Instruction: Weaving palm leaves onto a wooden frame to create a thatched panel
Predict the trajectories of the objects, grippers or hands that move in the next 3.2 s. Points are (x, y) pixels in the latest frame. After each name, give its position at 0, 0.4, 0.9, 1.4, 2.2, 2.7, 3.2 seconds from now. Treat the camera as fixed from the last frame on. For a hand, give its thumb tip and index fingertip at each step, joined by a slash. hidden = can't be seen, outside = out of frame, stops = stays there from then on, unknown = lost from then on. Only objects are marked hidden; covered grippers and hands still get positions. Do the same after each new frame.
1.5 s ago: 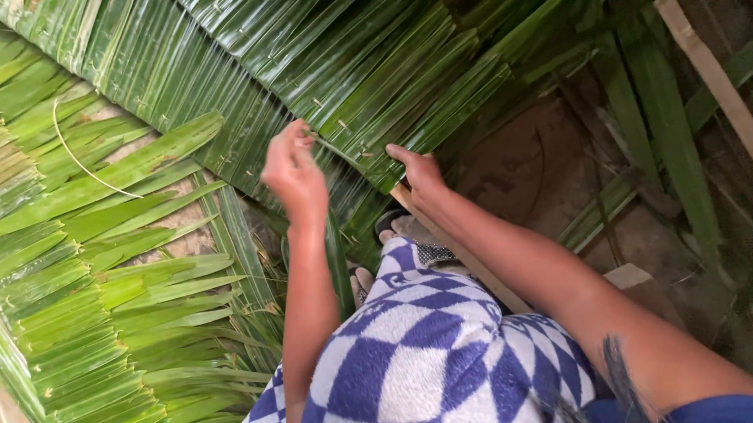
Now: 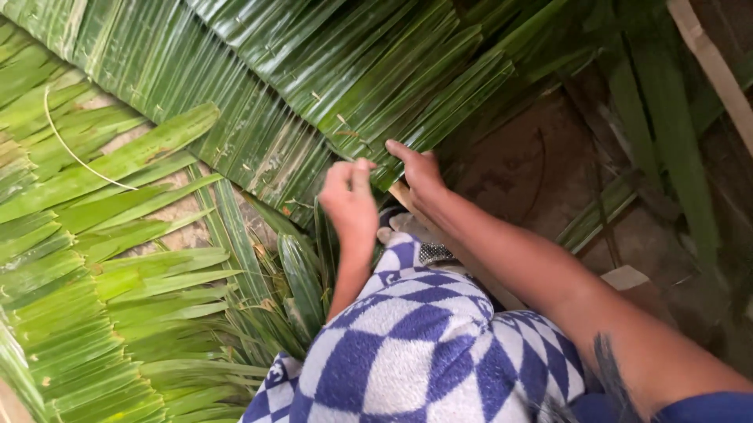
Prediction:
thin stitching strip: (362, 150) (368, 154) (358, 144) (365, 156) (376, 164) (381, 144) (370, 166)
left hand: (364, 162)/(372, 171) (391, 174)/(395, 172) (362, 157)/(383, 168) (379, 167)/(395, 189) (388, 177)/(392, 176) (387, 176)/(401, 189) (392, 184)/(403, 194)
right hand: (396, 145)/(406, 147) (395, 148)/(404, 148) (393, 148)/(388, 166) (393, 167)/(395, 194) (392, 167)/(387, 194) (399, 169)/(399, 197) (399, 172)/(400, 200)

